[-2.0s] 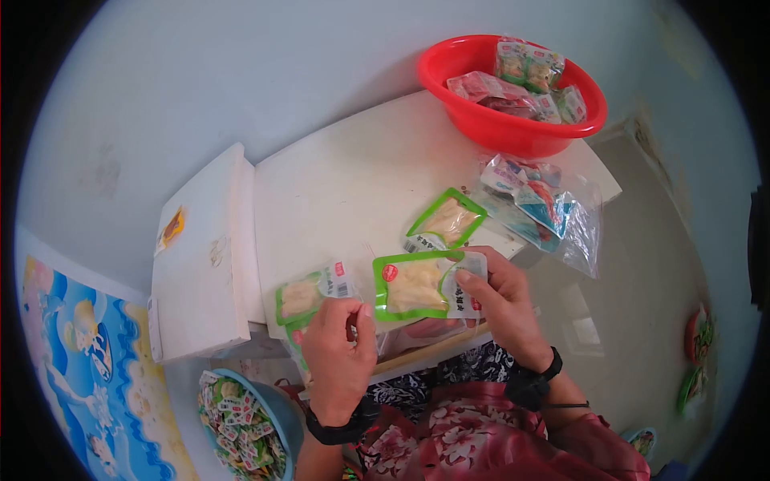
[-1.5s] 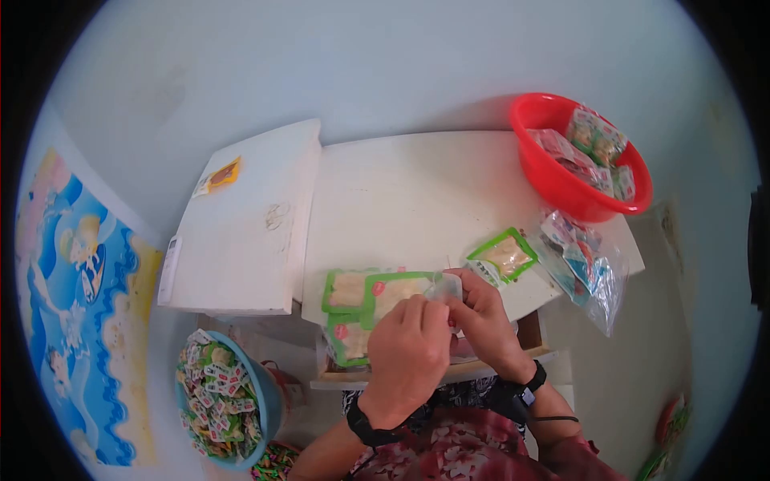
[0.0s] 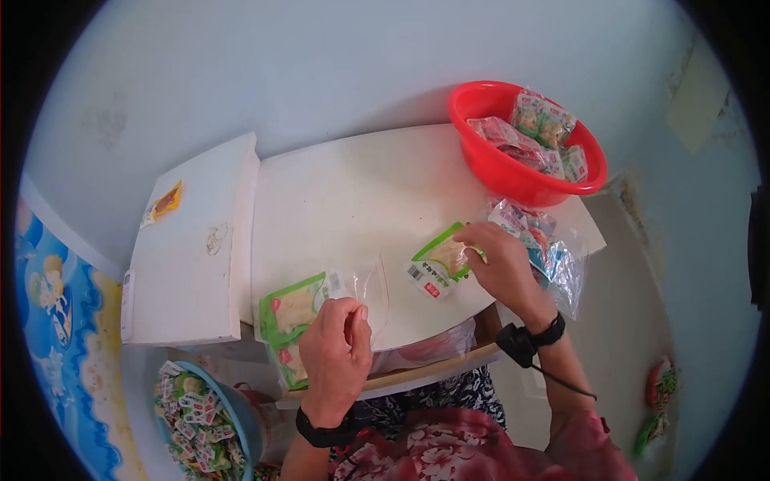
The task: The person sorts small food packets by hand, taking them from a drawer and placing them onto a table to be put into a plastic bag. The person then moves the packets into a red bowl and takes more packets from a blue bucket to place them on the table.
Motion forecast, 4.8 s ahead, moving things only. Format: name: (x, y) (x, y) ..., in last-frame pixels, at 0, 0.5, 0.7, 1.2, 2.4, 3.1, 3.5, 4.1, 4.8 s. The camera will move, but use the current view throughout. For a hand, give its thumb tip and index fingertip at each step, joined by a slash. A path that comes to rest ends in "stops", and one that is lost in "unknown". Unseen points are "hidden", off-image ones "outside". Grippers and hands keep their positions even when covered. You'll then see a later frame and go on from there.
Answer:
green-edged snack packet: (303, 304) (307, 305) (306, 307) (306, 305) (304, 307) (331, 298) (349, 303) (343, 297) hidden
green-edged snack packet: (445, 260) (437, 270) (436, 260) (414, 288) (347, 336) (361, 333) (363, 348) (368, 339) hidden
clear zip bag with green snack packets: (315, 319) (314, 319) (312, 324) (316, 326) (321, 329) (343, 323) (357, 327) (365, 319) (320, 277)
left hand: (362, 315)/(358, 311) (365, 329)/(356, 322) (363, 329)/(359, 328) (364, 326)/(360, 327) (269, 373)/(255, 357) (325, 361)/(303, 333) (333, 355)/(316, 331) (324, 350)/(309, 332) (364, 352)/(344, 323)
right hand: (471, 255)/(458, 231) (450, 257)/(434, 247) (456, 256)/(450, 252) (443, 290)/(436, 284) (365, 332)/(364, 329) (388, 321)/(389, 322) (387, 338)/(393, 331) (431, 320)/(435, 283) (362, 230)/(293, 212)

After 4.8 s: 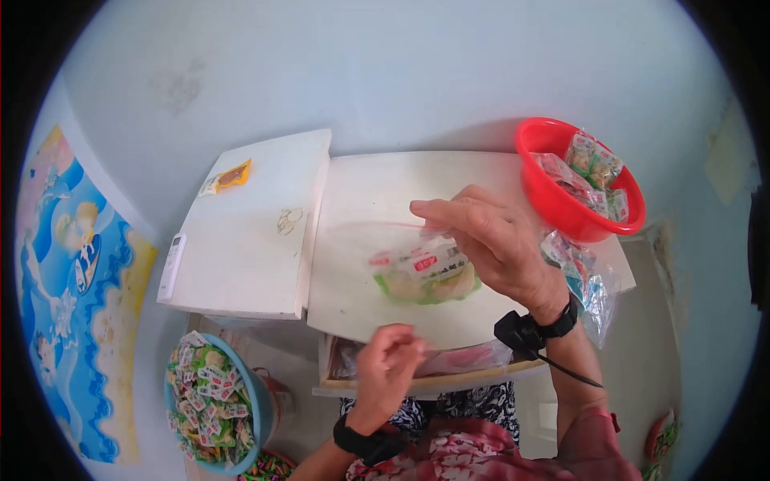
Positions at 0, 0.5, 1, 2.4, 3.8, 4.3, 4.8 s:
clear zip bag with green snack packets: (423, 265) (442, 263) (446, 256) (446, 269) (412, 302) (527, 185) (583, 117)
left hand: (420, 348)/(404, 319) (434, 288)/(411, 232) (434, 271)/(421, 259) (410, 251)/(406, 228) (425, 318)/(420, 287) (422, 310)/(410, 267) (410, 305)/(408, 270)
right hand: (460, 232)/(419, 204) (490, 237)/(485, 180) (462, 288)/(497, 212) (484, 242)/(485, 262) (460, 306)/(464, 297) (558, 175)/(551, 178) (593, 109)/(595, 115)

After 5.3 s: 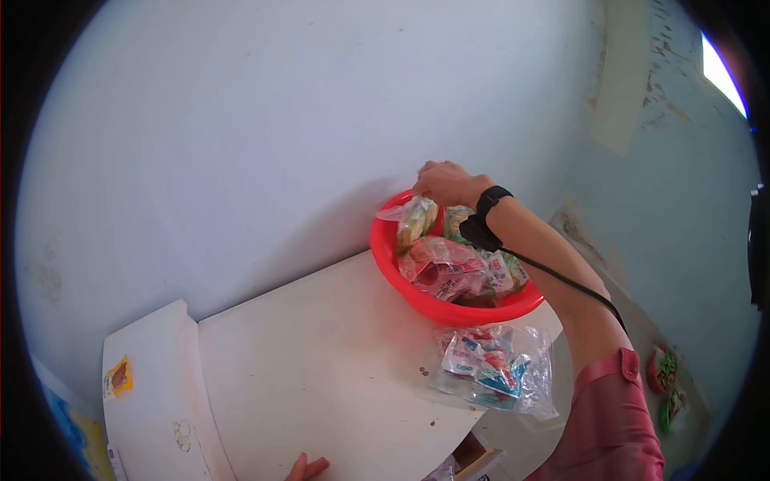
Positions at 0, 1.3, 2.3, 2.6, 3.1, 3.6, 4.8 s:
clear zip bag with green snack packets: (413, 220) (417, 230) (421, 243) stops
empty clear zip bag: hidden hidden hidden (442, 477) outside outside outside
left hand: (320, 480)/(306, 454) outside/(310, 459) outside/(315, 464) (316, 480)/(309, 462) outside outside/(369, 471) outside
right hand: (426, 197)/(419, 198) (430, 216)/(411, 212) (462, 450)/(455, 444) (472, 478)/(455, 479) outside (477, 470)/(463, 474) outside

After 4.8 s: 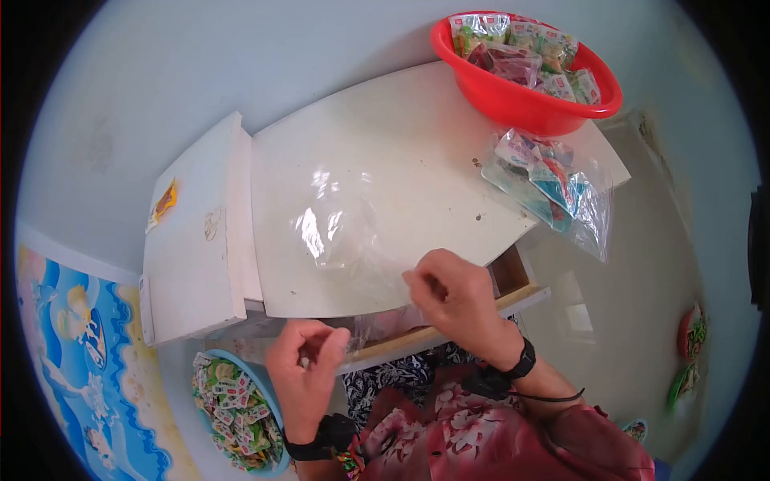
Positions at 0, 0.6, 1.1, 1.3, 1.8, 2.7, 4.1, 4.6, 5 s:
empty clear zip bag: (351, 255) (356, 276) (363, 265) (365, 259) (363, 260) (355, 269) (363, 282) (348, 281) (350, 282)
left hand: (347, 333)/(336, 332) (369, 316)/(368, 317) (372, 315)/(375, 314) (375, 314)/(381, 312) (379, 315)/(384, 314) (376, 314)/(364, 308) (384, 331)/(374, 318) (372, 332)/(371, 330) (362, 328)/(359, 322)
right hand: (410, 280)/(423, 282) (392, 327)/(396, 314) (397, 320)/(384, 308) (401, 316)/(388, 306) (401, 320)/(389, 308) (395, 328)/(383, 320) (393, 320)/(392, 321) (389, 325)/(391, 327) (387, 324)/(389, 325)

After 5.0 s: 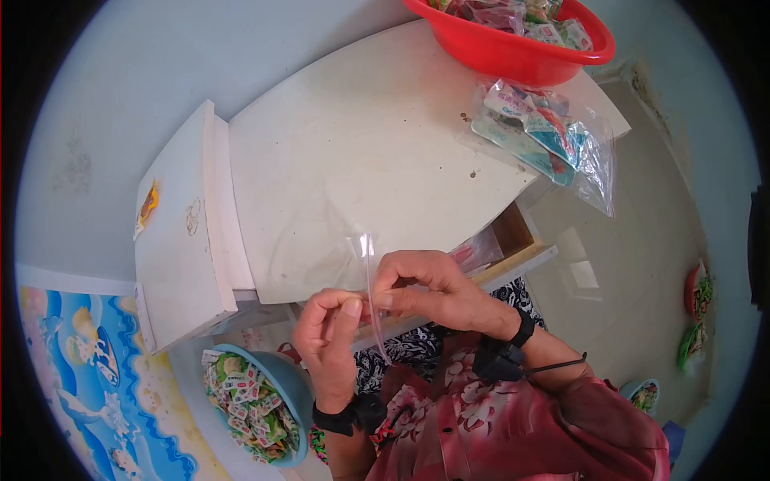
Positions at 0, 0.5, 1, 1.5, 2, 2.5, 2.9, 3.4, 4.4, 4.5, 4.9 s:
empty clear zip bag: (337, 259) (335, 266) (341, 292) (309, 247) (402, 206) (406, 209) (403, 211) (406, 220) (423, 219) (422, 222) (419, 209)
bunch of green snack packets: hidden hidden hidden hidden hidden hidden (230, 372) (233, 378) (188, 406) (184, 376) (290, 153)
left hand: (355, 308)/(352, 301) (365, 318)/(363, 308) (278, 312)/(285, 314) (350, 320)/(344, 308) (268, 376)/(256, 367) (237, 388)/(225, 406) (236, 366)/(218, 381) (241, 383)/(228, 386) (178, 430)/(153, 403) (172, 400)/(149, 371) (284, 157)/(265, 144)
right hand: (381, 301)/(384, 302) (383, 312)/(389, 309) (409, 278)/(418, 275) (390, 263)/(348, 230) (430, 206)/(407, 194) (418, 200)/(412, 193) (410, 204)/(408, 198) (406, 206)/(405, 199) (429, 206)/(415, 197) (431, 205)/(416, 196) (455, 208)/(432, 186)

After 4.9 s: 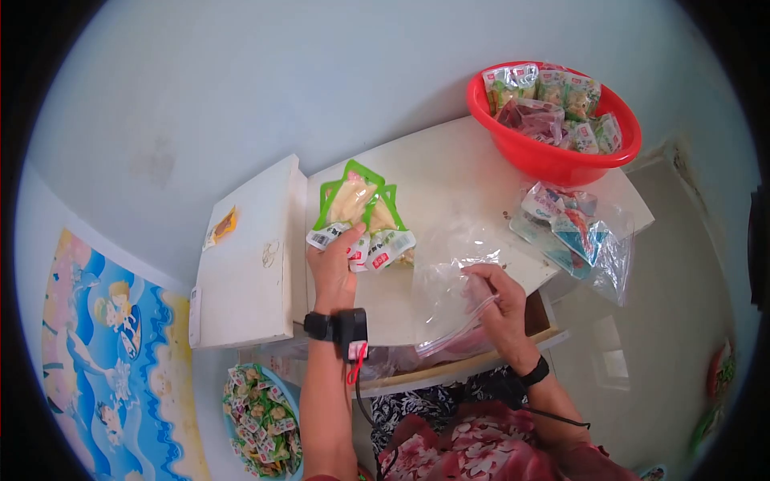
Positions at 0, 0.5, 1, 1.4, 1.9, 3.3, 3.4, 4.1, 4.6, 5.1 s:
empty clear zip bag: (455, 289) (459, 287) (474, 273) (471, 272) (462, 269) (460, 271) (463, 271) (469, 292) (440, 302) (389, 324)
bunch of green snack packets: (361, 222) (384, 227) stops
bunch of green snack packets: hidden hidden hidden hidden (243, 425) (216, 437) (221, 429) (353, 213) stops
left hand: (358, 228)/(343, 213) (346, 244)/(348, 238) (305, 411)/(315, 408) (249, 436)/(241, 444) (250, 417)/(245, 427) (218, 452)/(211, 441) (222, 448)/(210, 435) (337, 253)/(333, 224) (333, 246)/(329, 237) (349, 315)/(322, 286)
right hand: (483, 292)/(467, 273) (484, 293)/(470, 273) (477, 275)/(475, 267) (473, 272)/(471, 263) (468, 270)/(468, 262) (467, 273)/(465, 267) (469, 274)/(467, 268) (487, 295)/(475, 277) (471, 302)/(457, 283) (448, 306)/(424, 300)

